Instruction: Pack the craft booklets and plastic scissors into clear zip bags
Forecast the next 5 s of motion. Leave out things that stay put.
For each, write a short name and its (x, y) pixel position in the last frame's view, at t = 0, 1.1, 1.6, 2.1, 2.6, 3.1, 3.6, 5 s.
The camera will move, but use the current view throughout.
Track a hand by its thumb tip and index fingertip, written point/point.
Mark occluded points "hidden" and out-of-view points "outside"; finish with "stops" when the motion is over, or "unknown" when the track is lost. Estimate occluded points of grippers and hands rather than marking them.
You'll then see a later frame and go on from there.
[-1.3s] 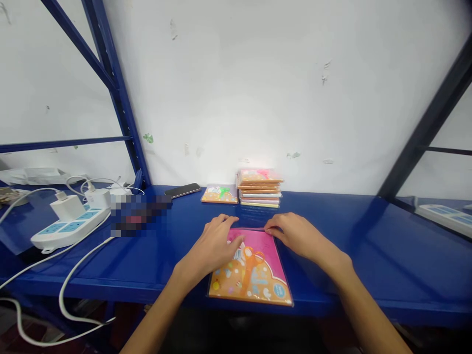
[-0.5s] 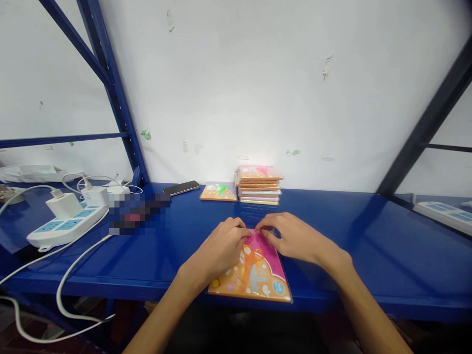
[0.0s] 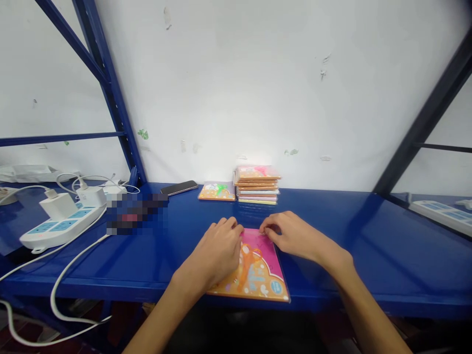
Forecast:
bagged craft booklet with orange scissors: (249, 265) (248, 263) (250, 268) (248, 278) (206, 198) (215, 189) stops
light pink craft paper stack: hidden hidden hidden hidden hidden hidden (254, 173) (244, 213)
pink plastic scissors: hidden hidden hidden hidden hidden hidden (257, 172) (247, 199)
left hand: (244, 237)/(245, 241) (233, 236)/(242, 225) (234, 241)/(240, 242) (228, 235)/(233, 237) (161, 196)/(166, 189) (184, 209)/(190, 203) (195, 217)/(201, 212) (226, 212)/(224, 202)
right hand: (268, 231)/(258, 236) (274, 230)/(265, 235) (304, 321)/(303, 341) unknown

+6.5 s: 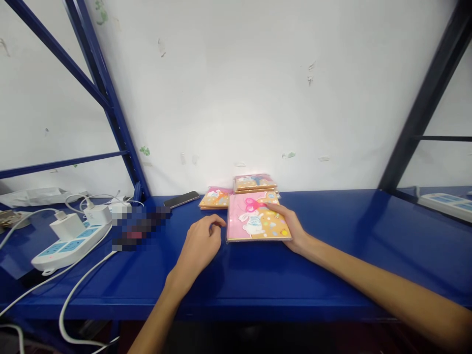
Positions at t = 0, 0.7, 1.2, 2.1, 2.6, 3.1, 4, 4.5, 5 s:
light pink craft paper stack: (251, 217) (251, 219) (250, 220) (190, 215) (191, 213) (193, 211) (230, 217) (204, 222) (207, 231)
orange rabbit cover card: (264, 221) (264, 223) (263, 224) (208, 215) (213, 209) (214, 208) (241, 212) (271, 226) (276, 225)
pink plastic scissors: (255, 205) (253, 206) (252, 206) (257, 220) (268, 217) (240, 230) stops
clear plastic bag: (257, 217) (255, 219) (254, 220) (272, 223) (290, 210) (294, 192) (332, 229) stops
left hand: (216, 225)/(225, 226) (217, 225)/(226, 227) (231, 226)/(230, 232) (178, 211)/(174, 214) (176, 208)/(173, 213) (176, 209)/(172, 214) (216, 219)/(220, 219) (190, 223)/(190, 215) (192, 223)/(189, 229)
right hand: (265, 206)/(259, 206) (263, 207)/(259, 207) (262, 205)/(254, 208) (271, 203)/(270, 207) (287, 183)/(281, 179) (301, 172)/(294, 166) (251, 200)/(258, 215) (281, 208)/(287, 221) (289, 203)/(298, 216)

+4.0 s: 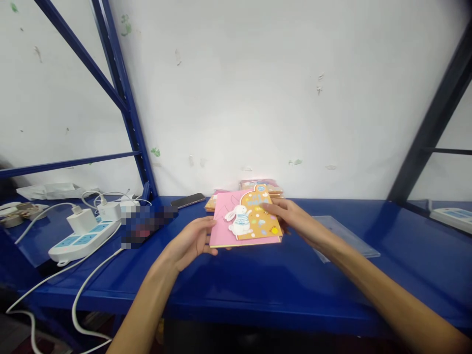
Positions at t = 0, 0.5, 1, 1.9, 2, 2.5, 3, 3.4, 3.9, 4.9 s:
light pink craft paper stack: (237, 220) (211, 224) (212, 232) (220, 223) stops
orange rabbit cover card: (254, 215) (279, 231) (282, 230) (278, 241) stops
magenta craft paper stack: (258, 183) (258, 183) (258, 183) (260, 194) (257, 208) (238, 223) (253, 219) (253, 218) (247, 219) (222, 217)
orange rabbit cover card: hidden (258, 189) (258, 189) (262, 205) (268, 215) (254, 225) (271, 221) (272, 220) (265, 223) (238, 212)
blue plastic scissors: (263, 185) (263, 185) (263, 185) (267, 191) (264, 197) (247, 208) (261, 204) (262, 204) (255, 207) (251, 218)
clear plastic bag: hidden (260, 187) (260, 187) (264, 198) (262, 209) (245, 223) (261, 219) (262, 218) (257, 219) (314, 193)
left hand: (223, 221)/(227, 222) (197, 224)/(197, 216) (198, 224)/(195, 230) (208, 207)/(211, 209) (219, 210)/(216, 205) (230, 218)/(229, 212) (229, 223)/(225, 209) (223, 224)/(228, 223) (231, 220)/(235, 224) (212, 218)/(215, 215)
right hand: (259, 205)/(265, 219) (286, 214)/(293, 227) (294, 209)/(304, 223) (279, 199)/(272, 204) (279, 204)/(273, 210) (268, 205)/(262, 197) (271, 200)/(263, 206) (272, 198)/(265, 205) (267, 202)/(261, 208) (320, 184)/(318, 186)

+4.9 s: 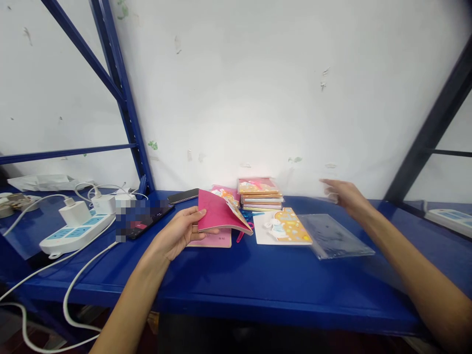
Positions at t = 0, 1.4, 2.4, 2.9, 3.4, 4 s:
magenta craft paper stack: (220, 212) (200, 231) (202, 249) stops
orange rabbit cover card: (236, 207) (327, 252) (292, 240) stops
clear plastic bag: (313, 191) (310, 206) stops
left hand: (209, 213)/(213, 210) (177, 235)/(180, 233) (197, 211)/(197, 207) (176, 238)/(170, 234) (211, 267)/(218, 262) (204, 265)/(214, 261)
right hand: (320, 182)/(317, 184) (333, 231)/(329, 250) (329, 206)/(335, 224) (354, 237)/(349, 231) unknown

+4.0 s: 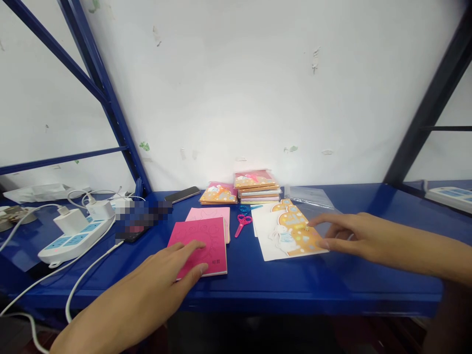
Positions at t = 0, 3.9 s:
left hand: (199, 264)/(210, 258) (195, 234)/(176, 240)
right hand: (318, 239)/(305, 227) (302, 238)/(291, 209)

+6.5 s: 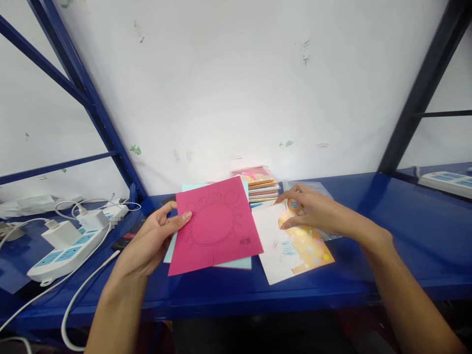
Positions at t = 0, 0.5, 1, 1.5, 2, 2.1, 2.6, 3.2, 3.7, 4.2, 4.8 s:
clear plastic bag: (332, 233) (332, 233) (332, 233) (332, 233) (332, 233) (332, 233) (332, 233) (332, 233) (332, 233) (332, 233) (367, 210)
magenta craft paper stack: (214, 225) (234, 220) (226, 212) (225, 210) (244, 217) (250, 219) (266, 227) (267, 228) (269, 233) (266, 230) (247, 222)
orange rabbit cover card: (292, 242) (295, 239) (294, 223) (298, 225) (292, 225) (288, 222) (295, 237) (298, 236) (295, 238) (295, 233) (279, 219)
left hand: (197, 214)/(190, 209) (214, 210)/(206, 208) (207, 204)/(197, 199) (205, 204)/(198, 198) (227, 208)/(211, 206) (234, 210)/(218, 209) (254, 218)/(245, 216) (266, 223)/(243, 203) (283, 234)/(264, 218) (284, 240)/(274, 227) (268, 223)/(254, 211)
right hand: (282, 224)/(278, 206) (296, 193)/(289, 186) (310, 180)/(307, 176) (315, 177)/(316, 171) (304, 181)/(309, 181) (302, 182)/(307, 182) (299, 215)/(281, 183) (301, 228)/(280, 185) (291, 230)/(277, 210) (342, 200)/(356, 207) (372, 205)/(386, 218)

